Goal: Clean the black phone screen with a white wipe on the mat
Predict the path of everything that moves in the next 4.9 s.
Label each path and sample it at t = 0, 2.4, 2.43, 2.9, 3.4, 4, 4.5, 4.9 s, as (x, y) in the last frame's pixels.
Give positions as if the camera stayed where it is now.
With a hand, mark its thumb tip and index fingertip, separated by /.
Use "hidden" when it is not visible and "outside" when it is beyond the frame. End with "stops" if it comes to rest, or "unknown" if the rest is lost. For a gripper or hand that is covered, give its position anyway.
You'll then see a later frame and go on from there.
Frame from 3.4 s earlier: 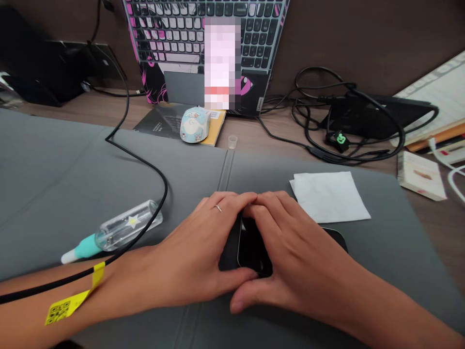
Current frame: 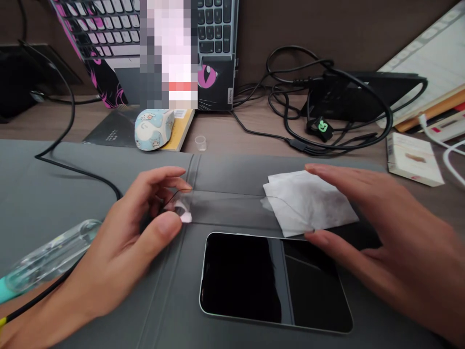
clear glass screen protector: (243, 208) (232, 198) stops
folded white wipe: (309, 203) (291, 245) (288, 246) (216, 243) (264, 270) (336, 310) (231, 285) (325, 315)
right hand: (311, 226)/(310, 170) (316, 283)/(285, 259) (311, 284)/(281, 260) (213, 335)/(209, 262) unknown

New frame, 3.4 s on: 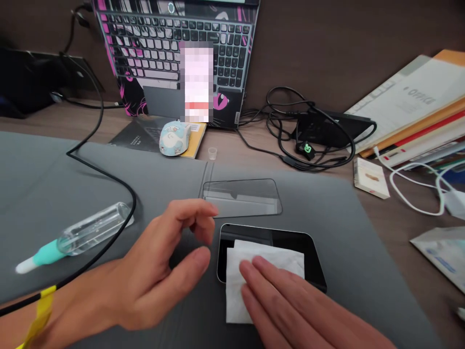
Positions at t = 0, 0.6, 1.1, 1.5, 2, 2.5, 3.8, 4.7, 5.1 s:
folded white wipe: (266, 251) (315, 278) (244, 259) (308, 277) (282, 253) (275, 280) (329, 286) (310, 274) (312, 272)
left hand: (200, 251)/(218, 213) (206, 248)/(226, 224) (209, 241)/(223, 224) (207, 233)/(221, 215) (208, 225)/(218, 214) (214, 244)/(228, 251) (229, 290)/(231, 218) (225, 277)/(233, 223) (225, 278)/(233, 223)

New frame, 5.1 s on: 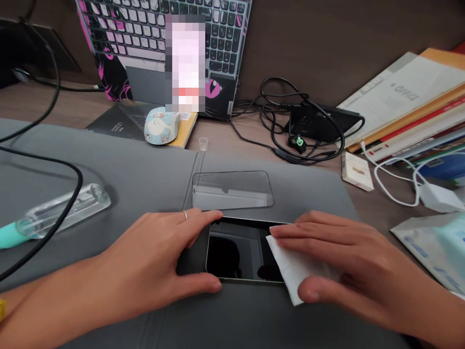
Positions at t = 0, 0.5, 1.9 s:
folded white wipe: (304, 262) (302, 259) (287, 251)
left hand: (215, 271)/(224, 215) (217, 273)/(223, 215) (227, 292)/(226, 212)
right hand: (291, 282)/(272, 242) (300, 280)/(276, 242) (287, 282)/(260, 229)

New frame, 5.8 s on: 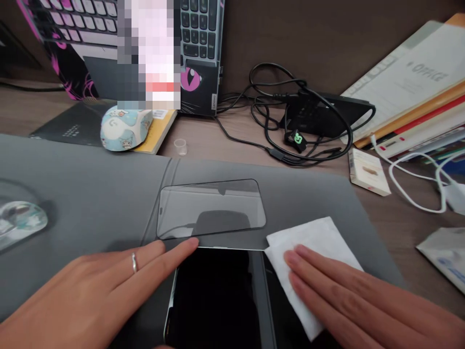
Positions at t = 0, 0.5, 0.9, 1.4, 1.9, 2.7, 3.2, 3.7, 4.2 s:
clear glass screen protector: (211, 208) (211, 208) (211, 208) (160, 207) (171, 208) (172, 207) (180, 208) (169, 226) (169, 232)
folded white wipe: (315, 271) (261, 275) (237, 287) (204, 302) (242, 272) (294, 229) (345, 196) (301, 204) (294, 202)
right hand: (327, 322)/(293, 278) outside/(234, 285) unknown

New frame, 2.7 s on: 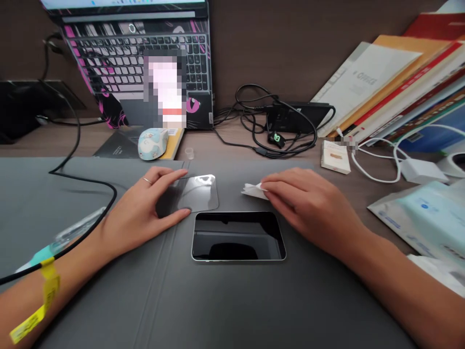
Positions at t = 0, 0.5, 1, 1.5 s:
clear glass screen protector: (189, 193) (194, 193) (189, 201) (189, 202)
folded white wipe: (262, 191) (276, 165) (262, 175) (257, 174)
left hand: (188, 204)/(188, 171) (187, 209)/(189, 168) (165, 189)/(174, 164) (172, 206)/(183, 212)
right hand: (268, 194)/(261, 192) (281, 174)/(274, 166) (263, 192)/(261, 177) (261, 197)/(255, 183)

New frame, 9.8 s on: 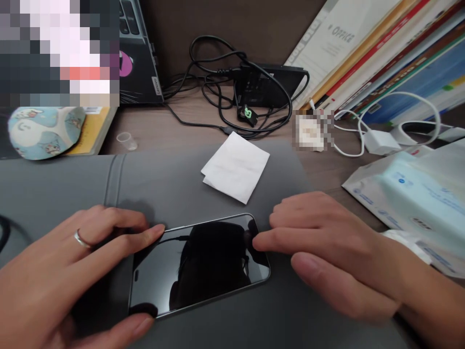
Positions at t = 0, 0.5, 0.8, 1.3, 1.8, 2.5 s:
right hand: (290, 249)/(267, 261) (284, 240)/(253, 256) (288, 240)/(258, 259) (269, 252)/(232, 259) (161, 284)/(156, 289) (230, 181)/(234, 166)

